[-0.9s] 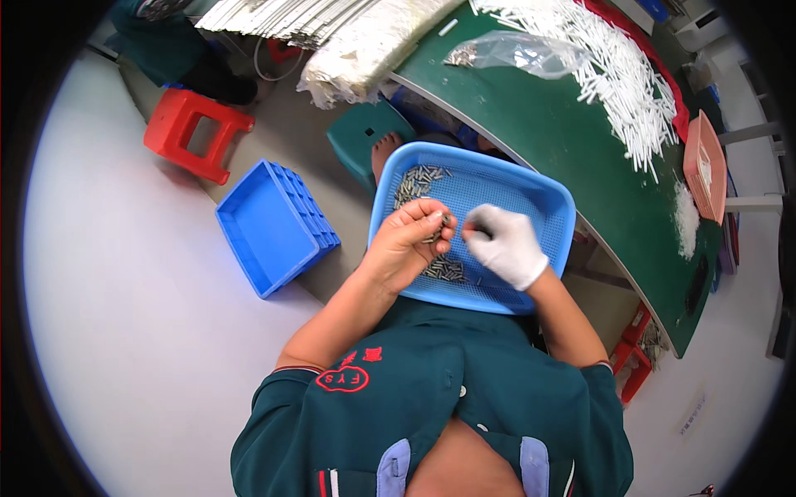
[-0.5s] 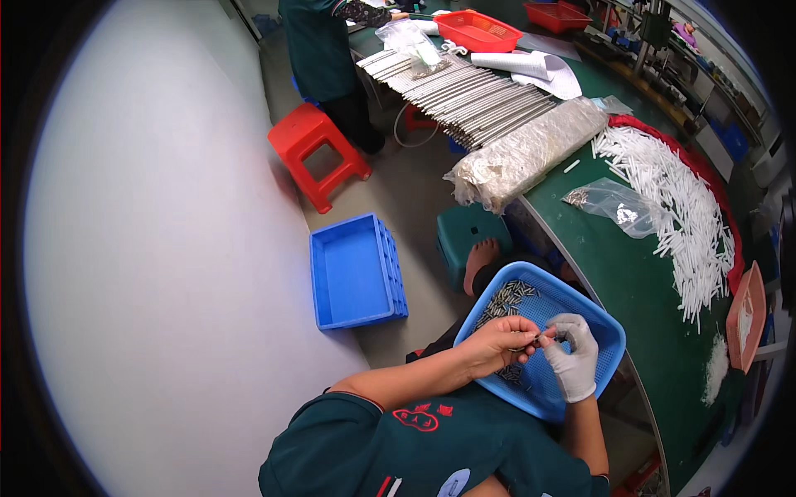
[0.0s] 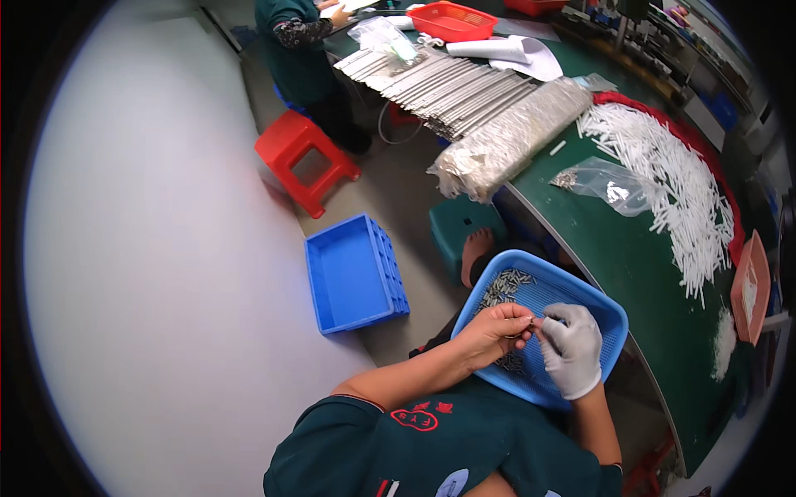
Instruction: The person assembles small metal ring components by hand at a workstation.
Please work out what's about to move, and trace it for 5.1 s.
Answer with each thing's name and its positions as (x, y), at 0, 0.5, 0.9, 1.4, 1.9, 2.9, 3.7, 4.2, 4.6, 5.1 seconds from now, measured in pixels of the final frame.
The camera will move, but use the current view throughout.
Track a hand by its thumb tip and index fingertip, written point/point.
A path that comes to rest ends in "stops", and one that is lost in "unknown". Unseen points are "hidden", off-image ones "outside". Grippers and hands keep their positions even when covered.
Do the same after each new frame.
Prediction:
handful of small metal parts: (517, 333) (512, 312) (505, 317) (513, 316) (515, 315) (512, 314) (506, 300) (496, 296) (503, 302) (513, 312)
left hand: (527, 318)/(532, 318) (516, 299)/(520, 298) (511, 303)/(516, 302) (517, 301)/(522, 302) (519, 300)/(523, 302) (516, 298)/(521, 299) (508, 283)/(516, 283) (496, 278)/(504, 278) (505, 287)/(511, 285) (519, 297)/(523, 295)
right hand: (542, 333)/(545, 324) (598, 283)/(559, 275) (623, 236)/(578, 222) (613, 217)/(570, 207) (551, 212)/(552, 210) (551, 159)/(508, 167) (546, 305)/(546, 300) (518, 309)/(518, 308) (522, 312)/(523, 313) (544, 300)/(547, 296)

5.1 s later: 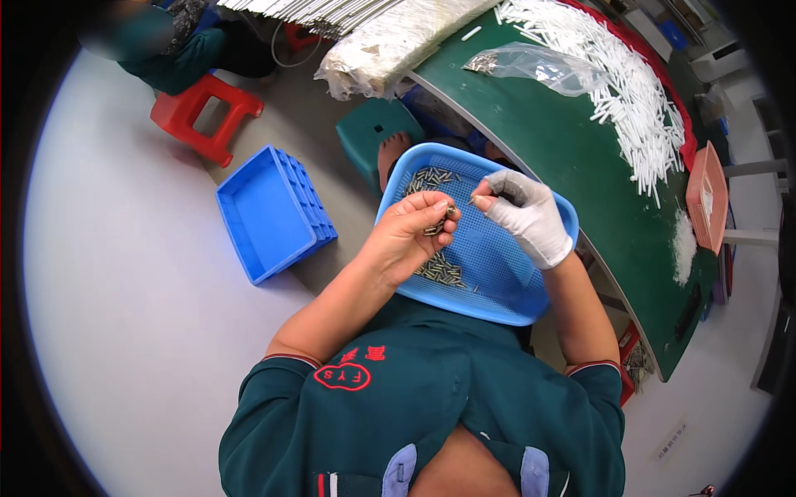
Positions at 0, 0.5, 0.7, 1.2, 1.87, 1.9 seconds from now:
handful of small metal parts: (439, 221) (445, 220) (447, 224) (446, 224) (453, 204) (452, 209)
thin metal pin: (471, 203) (468, 203) (468, 206) (469, 212) (498, 206) (494, 209)
left hand: (443, 203)/(448, 199) (448, 202)/(454, 201) (450, 203)/(452, 204) (454, 204)/(457, 206) (457, 187)/(464, 184) (456, 189)/(463, 186)
right hand: (475, 203)/(478, 197) (477, 206)/(481, 196) (480, 205)/(484, 197) (471, 218)/(477, 208) (507, 211)/(512, 205) (505, 213)/(511, 207)

